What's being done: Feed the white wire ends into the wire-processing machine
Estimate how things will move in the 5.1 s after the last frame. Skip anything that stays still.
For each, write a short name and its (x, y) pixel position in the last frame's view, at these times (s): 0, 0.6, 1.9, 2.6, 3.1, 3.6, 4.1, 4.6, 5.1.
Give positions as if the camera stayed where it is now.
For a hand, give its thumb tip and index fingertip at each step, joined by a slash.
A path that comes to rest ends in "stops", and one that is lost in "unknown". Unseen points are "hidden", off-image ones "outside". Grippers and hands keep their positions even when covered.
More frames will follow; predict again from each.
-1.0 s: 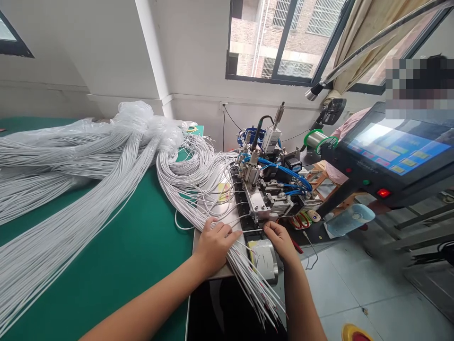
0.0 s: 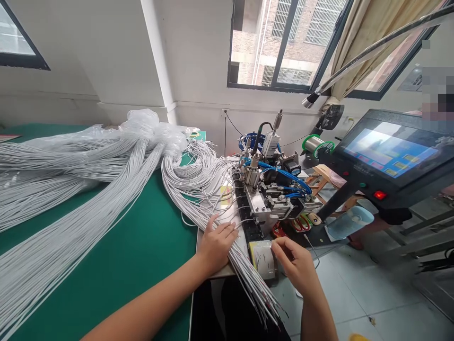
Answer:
white wire: hidden (246, 243) (249, 234) (248, 234) (251, 234) (252, 231) (252, 231) (246, 220) (246, 220)
left hand: (230, 240)/(241, 233) (232, 239)/(244, 233) (236, 240)/(245, 234) (232, 233)/(232, 240) (233, 238)/(243, 238) (231, 239)/(244, 235) (230, 239)/(244, 235) (232, 241)/(242, 237) (240, 252)/(251, 239)
right hand: (273, 244)/(273, 252) (252, 246)/(251, 252) (262, 234)/(263, 241) (263, 232)/(265, 242) (265, 230)/(267, 238) (266, 228)/(270, 236) (265, 230)/(268, 236) (270, 229)/(273, 238) (275, 262)/(267, 257)

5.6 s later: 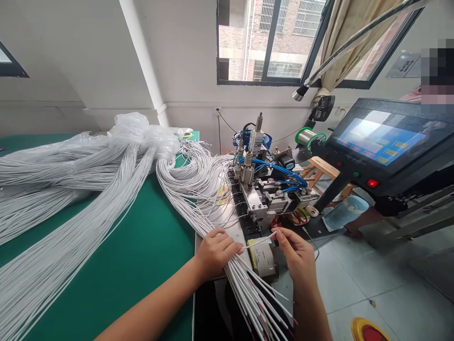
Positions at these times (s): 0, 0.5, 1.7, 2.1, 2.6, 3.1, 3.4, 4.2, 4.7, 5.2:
white wire: (258, 242) (254, 231) (249, 228) (249, 228) hidden hidden hidden hidden hidden hidden
white wire: hidden hidden hidden hidden (244, 234) (244, 232) (245, 239) (253, 230) stops
left hand: (239, 250)/(240, 249) (235, 244)/(242, 236) (233, 242)/(238, 233) (232, 239)/(238, 239) (231, 236)/(241, 228) (226, 230)/(235, 229) (232, 241)/(235, 244) (232, 241)/(244, 233) (234, 244)/(246, 230) (235, 244)/(246, 231)
right hand: (278, 234)/(272, 233) (267, 230)/(267, 233) (269, 227)/(271, 237) (257, 249)/(256, 253) (251, 234)/(250, 241) (258, 233)/(260, 243) (257, 232)/(256, 237) (264, 226)/(264, 233) stops

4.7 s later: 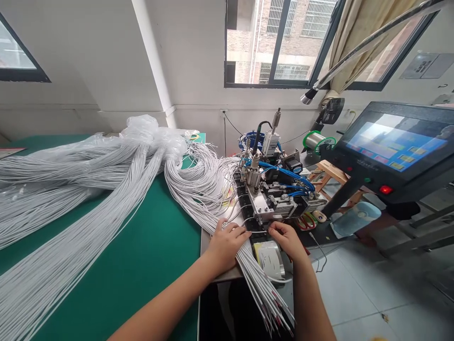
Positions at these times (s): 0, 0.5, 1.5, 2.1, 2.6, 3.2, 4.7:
bundle of white wires: (223, 234) (223, 235) (220, 241) (219, 242) (221, 238) (220, 237) (219, 243)
white wire: (259, 232) (258, 233) (249, 220) hidden hidden hidden hidden
white wire: hidden hidden (261, 250) (263, 243) (258, 234) (256, 233) hidden
left hand: (239, 247)/(251, 234) (240, 247)/(251, 234) (243, 249)/(255, 243) (244, 251)/(248, 248) (237, 246)/(248, 238) (238, 246)/(248, 236) (245, 250)/(246, 250)
right hand: (269, 229)/(274, 237) (268, 230)/(272, 238) (269, 255)/(262, 254) (283, 236)/(275, 236) (271, 233)/(272, 237) (268, 230)/(273, 237) (286, 238)/(279, 235)

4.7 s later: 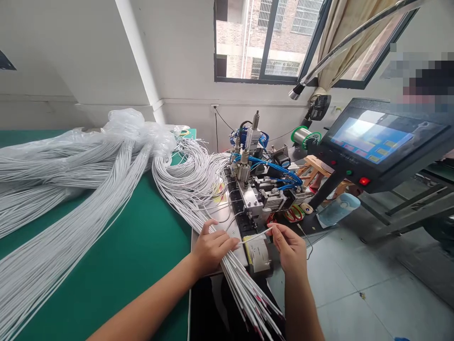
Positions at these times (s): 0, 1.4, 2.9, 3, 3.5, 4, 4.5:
white wire: (255, 237) (246, 226) hidden hidden hidden hidden hidden
left hand: (235, 243)/(237, 243) (224, 237)/(235, 231) (229, 235)/(238, 234) (230, 235)/(238, 235) (226, 237)/(241, 231) stops
right hand: (274, 229)/(268, 227) (258, 223)/(262, 229) (257, 222)/(257, 229) (256, 223)/(256, 230) (260, 221)/(262, 228) stops

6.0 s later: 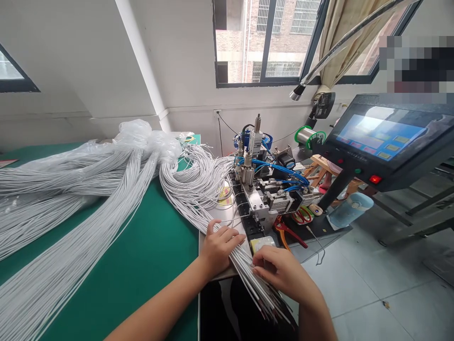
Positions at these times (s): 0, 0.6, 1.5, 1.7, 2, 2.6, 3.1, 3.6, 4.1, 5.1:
white wire: hidden (252, 244) (252, 231) (251, 232) (254, 239) (255, 239) (256, 231) (255, 229) (254, 230) (247, 216)
left hand: (238, 240)/(243, 239) (240, 244)/(249, 237) (234, 232)/(241, 227) (234, 229)/(237, 231) (235, 237)/(238, 242) (239, 239)/(242, 244) (235, 238)/(248, 235) (235, 241)/(246, 232) (235, 240)/(244, 233) (238, 240)/(246, 238)
right hand: (255, 269)/(256, 270) (256, 242)/(257, 250) (266, 233)/(267, 242) (267, 231)/(267, 239) (268, 233)/(268, 238) (266, 233)/(267, 239) (267, 225)/(268, 232) (264, 225)/(269, 233) (266, 225)/(270, 234) (275, 276)/(268, 268)

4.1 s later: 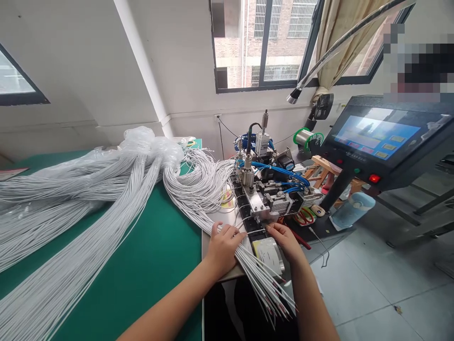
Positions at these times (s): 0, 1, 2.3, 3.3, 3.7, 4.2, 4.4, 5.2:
white wire: (255, 231) (249, 218) hidden hidden hidden hidden hidden hidden
white wire: hidden (261, 262) (264, 242) (264, 242) (263, 238) (259, 239) (259, 239) (257, 230)
left hand: (237, 242)/(246, 235) (240, 242)/(248, 240) (245, 245)/(253, 242) (246, 245)/(252, 244) (245, 245)/(252, 242) (242, 241)/(240, 248) (240, 240)/(239, 248) (236, 237)/(245, 233)
right hand: (267, 227)/(272, 235) (277, 276)/(270, 269) (279, 236)/(277, 239) (279, 234)/(276, 239) (279, 231)/(276, 232) (275, 231)/(269, 234) (275, 232)/(269, 236) (270, 231)/(269, 233)

